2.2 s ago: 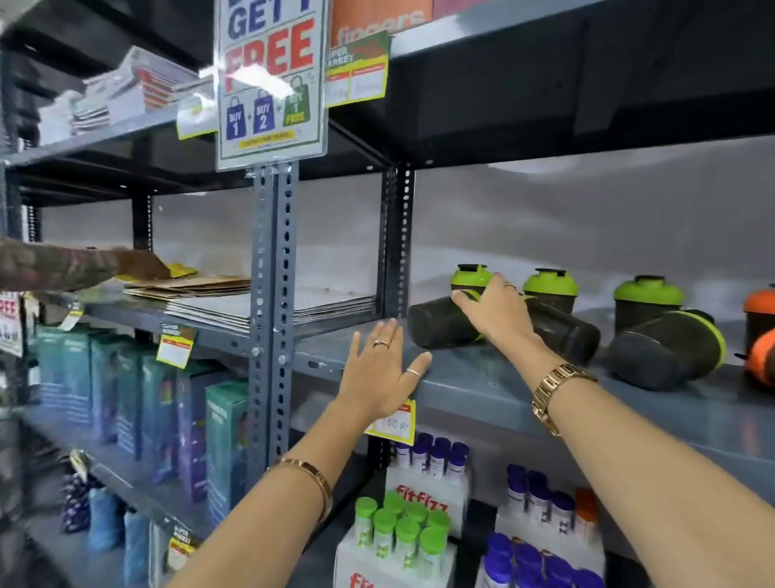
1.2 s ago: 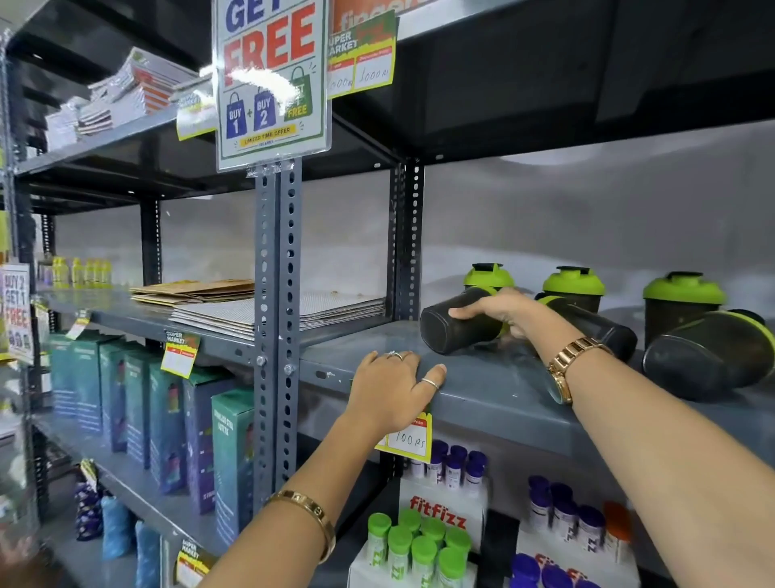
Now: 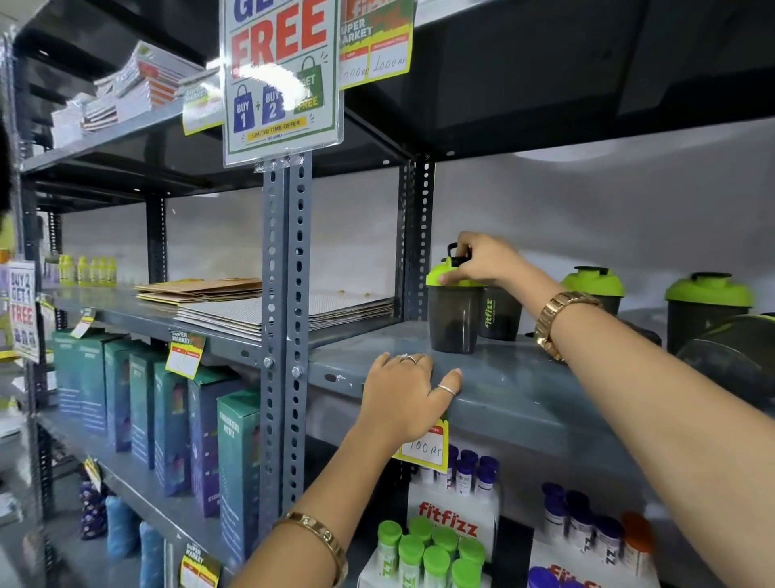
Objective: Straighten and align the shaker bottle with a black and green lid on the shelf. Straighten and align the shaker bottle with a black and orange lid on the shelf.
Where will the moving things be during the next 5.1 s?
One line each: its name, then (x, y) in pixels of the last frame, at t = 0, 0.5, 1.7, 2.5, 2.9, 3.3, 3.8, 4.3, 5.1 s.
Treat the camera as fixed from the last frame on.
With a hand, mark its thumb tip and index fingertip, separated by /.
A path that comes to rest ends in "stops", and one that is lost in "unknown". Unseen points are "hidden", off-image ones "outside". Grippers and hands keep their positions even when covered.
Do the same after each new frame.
black shaker bottle with green lid: (454, 306) (469, 306) stops
black shaker bottle with green lid: (642, 336) (642, 336) (642, 336) (608, 347) (617, 330) (625, 323) (630, 329) (619, 324) (618, 324)
left hand: (457, 370)/(432, 373) (457, 371)/(432, 368) (458, 371)/(434, 372) (453, 364)/(434, 377) (555, 389)/(521, 395) (549, 389)/(527, 388) (546, 386)/(524, 389) (550, 385)/(526, 384) (551, 382)/(526, 383)
right hand: (437, 280)/(457, 262) (487, 262)/(482, 250) (486, 282)/(474, 249) (545, 322)/(574, 308) (572, 348)/(604, 325) (575, 335)/(658, 297) (576, 255)/(654, 239) (570, 291)/(607, 260) (611, 297)/(606, 268)

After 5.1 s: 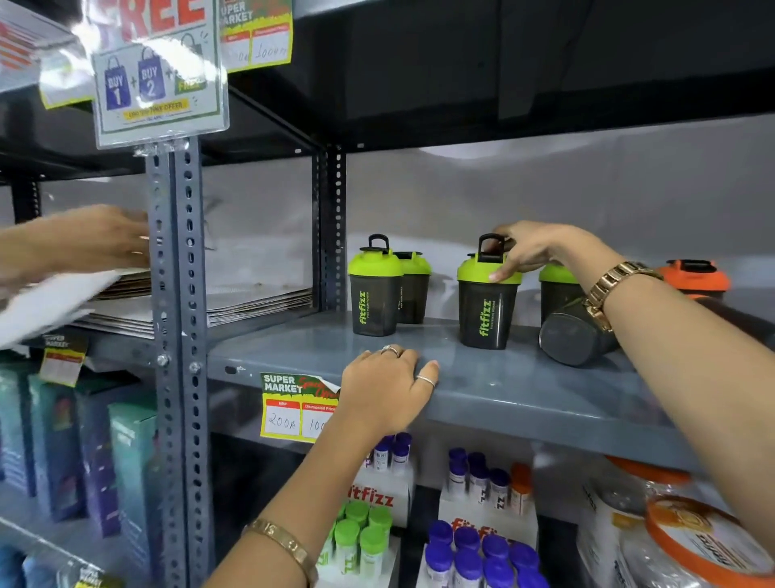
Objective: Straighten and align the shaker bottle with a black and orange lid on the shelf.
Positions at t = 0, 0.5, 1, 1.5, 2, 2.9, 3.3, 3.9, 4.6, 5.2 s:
black shaker bottle with green lid: (579, 332) (579, 332) (599, 331) (599, 328) (599, 308) (592, 314) (596, 309) stops
black shaker bottle with orange lid: (733, 319) (733, 319) (733, 319) (733, 319) (733, 319) (733, 319) (733, 319) (733, 319) (733, 319) outside
left hand: (433, 355)/(418, 359) (429, 358)/(418, 357) (519, 373)/(492, 379) (529, 376)/(503, 368) (532, 376)/(506, 367) (538, 377)/(505, 368) (539, 380)/(508, 368) (533, 377)/(505, 368) (564, 376)/(551, 385) (631, 390)/(609, 379)
right hand: (489, 279)/(488, 254) (488, 257)/(499, 223) (564, 292)/(597, 291) (556, 308)/(587, 308) (565, 322)/(611, 266) (549, 270)/(592, 248) (581, 287)/(584, 260) (632, 273)/(574, 262) (680, 287)/(676, 263) (707, 367)/(746, 349)

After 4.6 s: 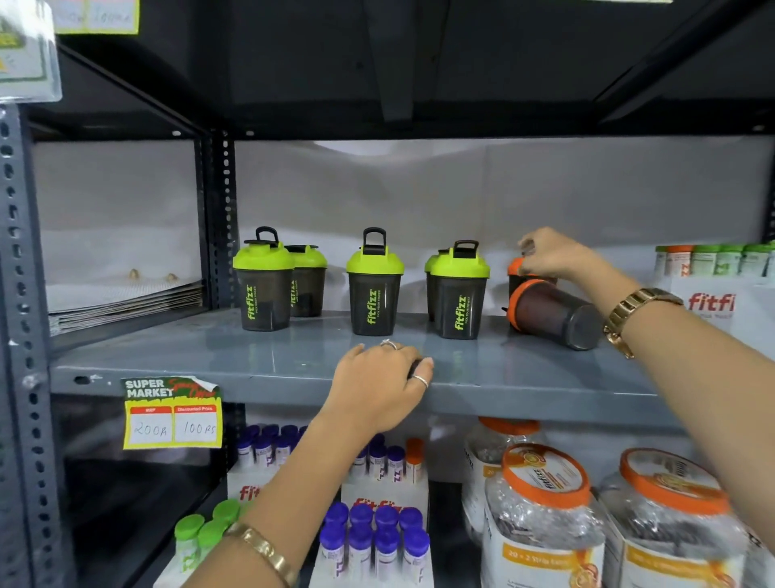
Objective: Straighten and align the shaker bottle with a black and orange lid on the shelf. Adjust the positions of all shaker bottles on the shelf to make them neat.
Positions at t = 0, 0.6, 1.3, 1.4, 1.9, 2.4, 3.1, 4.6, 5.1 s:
black shaker bottle with orange lid: (552, 313) (546, 312) (555, 298) (555, 296) (553, 301) (550, 299) (550, 297) (547, 297) (555, 299)
left hand: (427, 353)/(421, 363) (477, 359)/(467, 353) (477, 360)/(468, 356) (476, 360)/(466, 357) (478, 360)/(468, 355) (481, 365)/(473, 357) (481, 364)/(475, 350) (478, 326)/(449, 315) (476, 327)/(447, 316)
right hand: (523, 274)/(522, 254) (540, 337)/(565, 321) (524, 324)/(560, 304) (524, 292)/(584, 282) (515, 249)/(562, 242) (524, 265)/(554, 258) (556, 275)/(543, 250) (527, 315)/(553, 310) (540, 319)/(571, 313)

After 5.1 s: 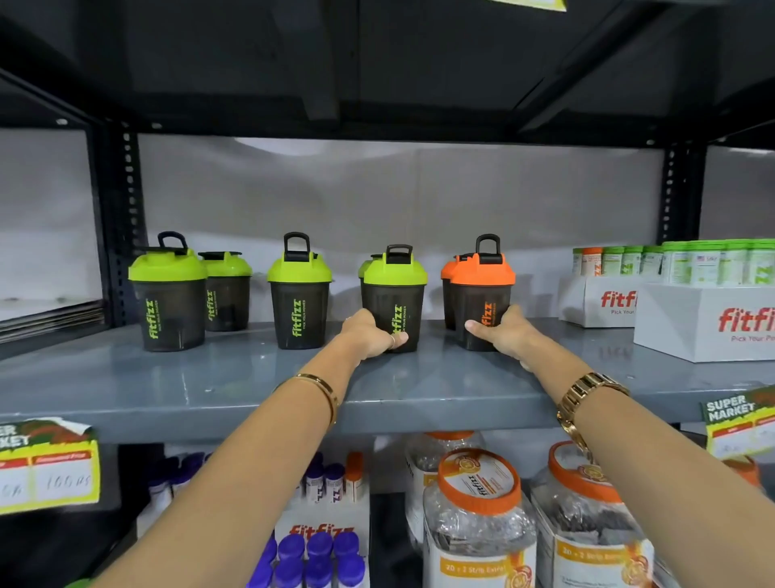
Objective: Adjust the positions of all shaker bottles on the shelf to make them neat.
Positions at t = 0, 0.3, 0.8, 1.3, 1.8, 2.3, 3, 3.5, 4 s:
black shaker bottle with green lid: (299, 302) (299, 302) (299, 302) (299, 302) (299, 300) (289, 300) (291, 299) (289, 300) (283, 300)
left hand: (406, 334)/(379, 323) (412, 337)/(380, 327) (337, 358)/(319, 335) (187, 338)/(139, 319) (200, 330)/(134, 305) (191, 330)/(138, 317) (199, 327)/(142, 314) (198, 346)/(127, 318) (203, 349)/(116, 305)
right hand: (468, 322)/(498, 314) (462, 329)/(503, 314) (452, 298)/(463, 275) (301, 312)/(327, 293) (273, 315)/(313, 313) (263, 313)/(312, 310) (268, 313)/(315, 310) (267, 329)/(328, 317) (294, 341)/(345, 321)

